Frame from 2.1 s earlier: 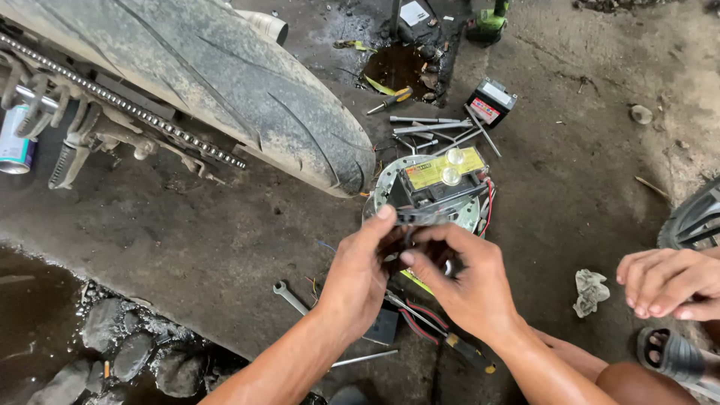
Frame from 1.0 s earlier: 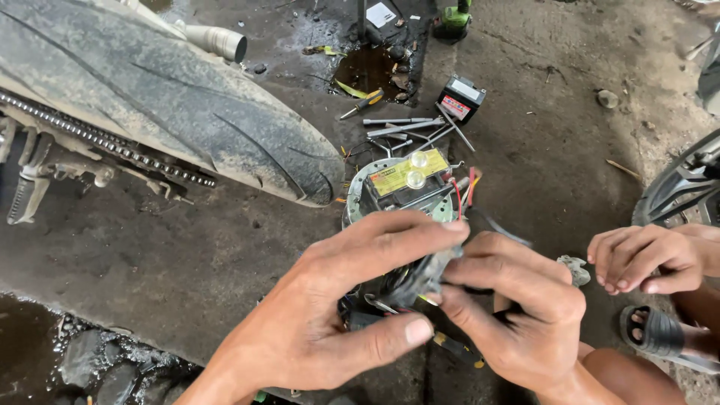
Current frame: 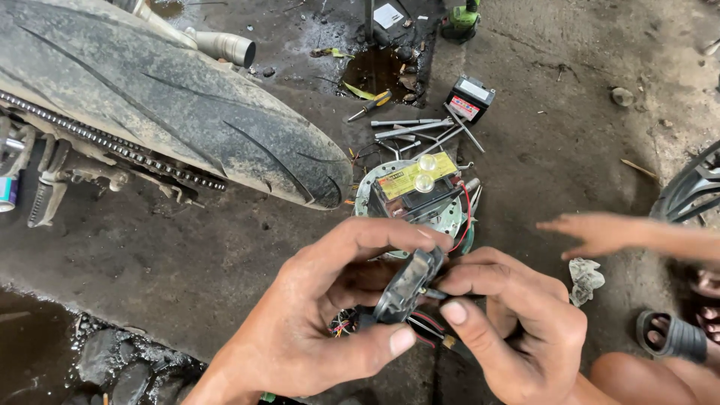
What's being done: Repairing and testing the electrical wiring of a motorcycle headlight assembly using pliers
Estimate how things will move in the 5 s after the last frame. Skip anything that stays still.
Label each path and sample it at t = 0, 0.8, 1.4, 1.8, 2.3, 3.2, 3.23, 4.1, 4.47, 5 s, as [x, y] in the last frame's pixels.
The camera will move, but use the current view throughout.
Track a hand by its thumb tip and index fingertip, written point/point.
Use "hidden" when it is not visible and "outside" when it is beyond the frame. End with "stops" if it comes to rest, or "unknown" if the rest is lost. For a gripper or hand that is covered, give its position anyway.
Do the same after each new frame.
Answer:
black finned LED headlight housing with cable: [409, 286] [414, 274] [421, 264] [436, 282] [443, 296] [433, 267] [432, 267] [441, 271] [436, 269] [443, 293]
left hand: [409, 334]/[427, 247] [397, 286]/[430, 247] [405, 282]/[432, 260] [423, 315]/[437, 284] [431, 331]/[483, 255] [425, 298]/[451, 227] [425, 298]/[452, 226] [430, 303]/[463, 224] [416, 308]/[461, 217] [440, 328]/[472, 262]
right hand: [453, 307]/[443, 287] [433, 287]/[439, 284] [437, 311]/[449, 306] [440, 335]/[441, 302] [457, 318]/[476, 308] [489, 292]/[489, 267] [489, 291]/[490, 266] [472, 307]/[496, 277] [460, 295]/[482, 279] [467, 301]/[479, 294]

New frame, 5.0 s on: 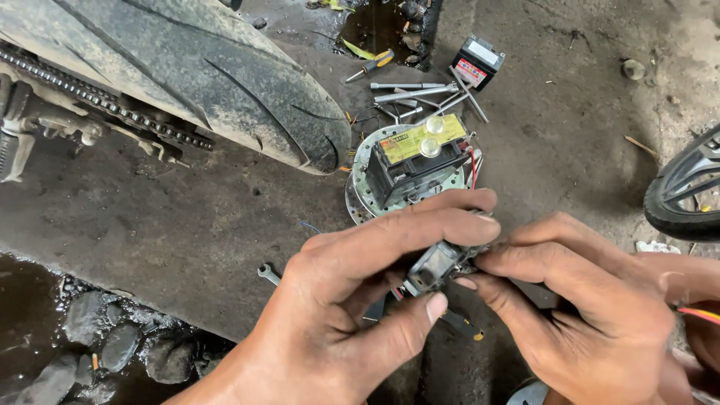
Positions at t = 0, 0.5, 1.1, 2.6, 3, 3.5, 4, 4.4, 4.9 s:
black finned LED headlight housing with cable: [444, 261] [449, 254] [441, 264] [373, 204] [361, 205] [326, 193] [354, 251] [327, 264] [321, 263]
red and black cutting pliers: [391, 298] [391, 298] [391, 298] [391, 298] [391, 298] [391, 298] [391, 298] [391, 298] [339, 278]
long screwdriver with black and yellow handle: [450, 316] [450, 316] [450, 316] [450, 316] [450, 316] [450, 316] [450, 316] [441, 316] [435, 316]
left hand: [443, 298]/[484, 226] [431, 295]/[468, 198] [432, 341]/[455, 209] [357, 254]/[352, 170] [363, 260]/[344, 174] [327, 185]/[323, 157] [379, 234]/[388, 241] [338, 203]/[349, 212] [328, 198]/[345, 200]
right hand: [466, 270]/[481, 263] [456, 300]/[484, 278] [476, 298]/[480, 291] [430, 227]/[409, 202] [478, 175]/[466, 143] [525, 153]/[510, 144] [463, 189]/[451, 159] [407, 329]/[395, 287] [390, 273]/[406, 283]

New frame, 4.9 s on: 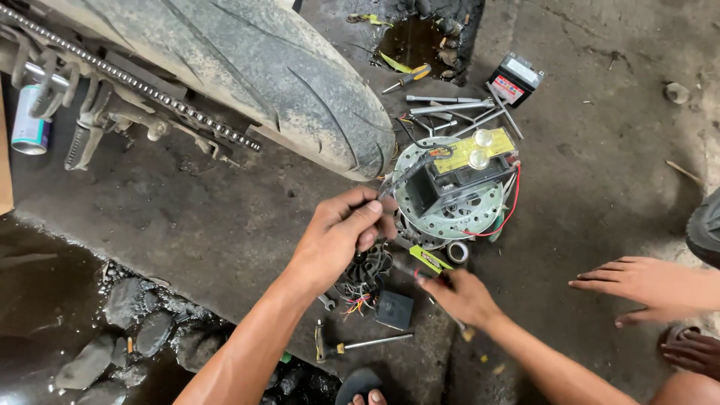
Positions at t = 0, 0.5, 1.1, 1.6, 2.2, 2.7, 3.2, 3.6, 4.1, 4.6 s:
black finned LED headlight housing with cable: [367, 268] [376, 264] [389, 255] [386, 252] [378, 256] [395, 270] [467, 306] [501, 314] [517, 336] [511, 339]
red and black cutting pliers: [425, 279] [483, 280] hidden [535, 246] hidden hidden hidden [639, 216] [644, 217] [632, 212]
long screwdriver with black and yellow handle: [467, 332] [456, 362] stops
left hand: [378, 206]/[394, 209] [389, 216]/[393, 220] [422, 229]/[420, 232] [415, 229]/[413, 238] [381, 221]/[413, 205] [391, 209]/[395, 200] [424, 228]/[404, 207] [473, 291]/[497, 285] [498, 319]/[505, 318] [500, 314]/[489, 308]
right hand: [422, 284]/[436, 296] [446, 310]/[420, 300] [464, 283]/[444, 269] [466, 284]/[454, 277] [483, 288]/[486, 301] [493, 277]/[463, 257] [504, 320]/[516, 287] [545, 304]/[534, 289] [567, 325]/[555, 305] [564, 340]/[552, 313]

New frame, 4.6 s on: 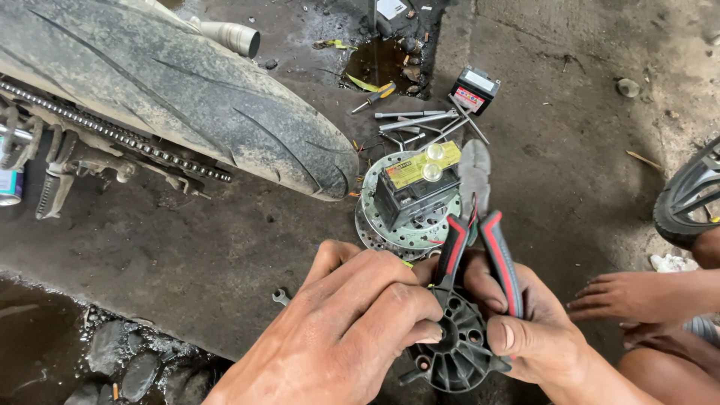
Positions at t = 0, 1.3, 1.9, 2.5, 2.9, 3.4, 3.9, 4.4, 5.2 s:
black finned LED headlight housing with cable: [453, 341] [438, 313] [429, 294] [431, 288] [421, 285] [423, 297] [428, 295] [421, 290] [349, 244]
red and black cutting pliers: [475, 223] [471, 213] [475, 211] [497, 206] [471, 217] [478, 222] [478, 218] [476, 217] [422, 306]
left hand: [438, 318]/[426, 314] [393, 306]/[407, 315] [395, 296]/[405, 284] [411, 311]/[417, 267] [393, 274]/[409, 244] [392, 288]/[416, 251] [417, 336]/[438, 252] [418, 342]/[435, 239] [346, 291]/[357, 205]
right hand: [498, 337]/[499, 312] [471, 310]/[483, 294] [463, 265]/[452, 278] [472, 269]/[489, 296] [470, 278]/[439, 275] [453, 322]/[471, 308] [459, 306]/[472, 295] [452, 300]/[475, 295] [456, 377]/[428, 335]

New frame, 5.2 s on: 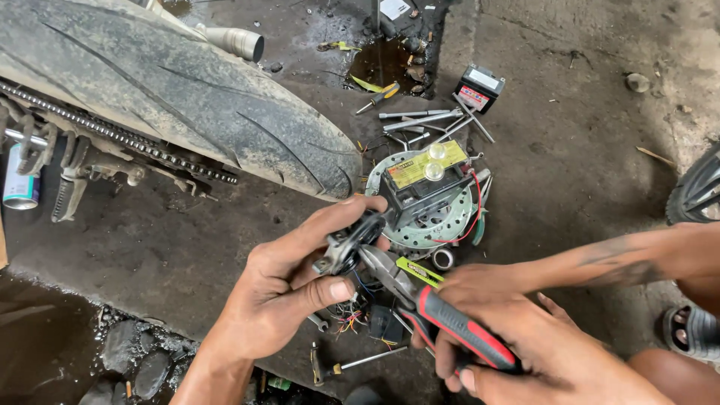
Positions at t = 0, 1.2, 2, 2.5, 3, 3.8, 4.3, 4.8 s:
red and black cutting pliers: [425, 304] [425, 308] [431, 307] [436, 301] [446, 283] [436, 268] [437, 261] [435, 258]
left hand: [350, 289]/[360, 205] [353, 296]/[366, 229] [344, 293]/[363, 225] [331, 283]/[353, 218] [350, 281]/[348, 211] [337, 257]/[361, 217] [317, 245]/[355, 207] [324, 243]/[357, 209]
right hand: [459, 374]/[431, 332] [480, 380]/[434, 353] [502, 384]/[460, 374] [516, 370]/[494, 375] [484, 359]/[437, 305] [482, 301]/[472, 294] [479, 300]/[460, 288] [479, 295]/[455, 277]

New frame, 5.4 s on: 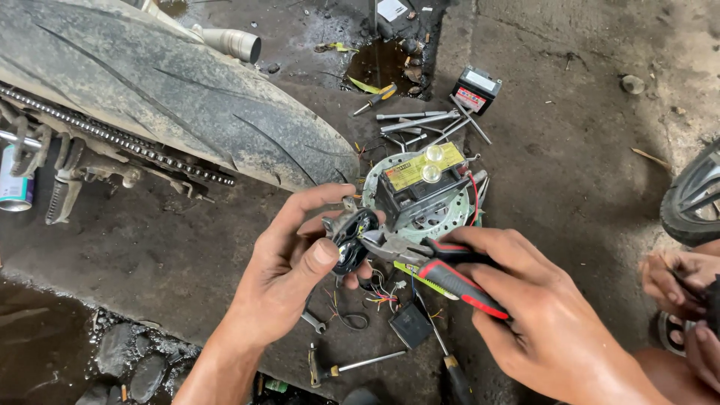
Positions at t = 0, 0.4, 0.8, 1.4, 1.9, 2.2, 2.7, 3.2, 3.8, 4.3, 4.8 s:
black finned LED headlight housing with cable: [351, 240] [351, 242] [344, 236] [336, 224] [351, 230] [355, 233] [356, 240] [353, 242] [355, 243] [355, 242] [343, 238]
red and black cutting pliers: [431, 259] [429, 257] [425, 251] [418, 241] [424, 244] [428, 249] [434, 251] [437, 253] [433, 255] [432, 260] [423, 253]
left hand: [331, 248]/[351, 195] [332, 257]/[350, 199] [313, 223]/[343, 190] [344, 249]/[338, 177] [357, 253]/[364, 179] [363, 253]/[375, 182] [368, 265]/[356, 195] [362, 263]/[354, 201] [363, 268]/[360, 200] [362, 265]/[356, 200] [353, 257]/[331, 201]
right hand: [474, 297]/[449, 274] [480, 298]/[465, 285] [462, 286]/[451, 277] [453, 259]/[449, 256] [459, 262]/[450, 261] [461, 264]/[456, 264] [467, 266]/[464, 268] [486, 269]/[469, 273] [485, 264]/[474, 273] [483, 271]/[462, 275] [464, 267]/[448, 267]

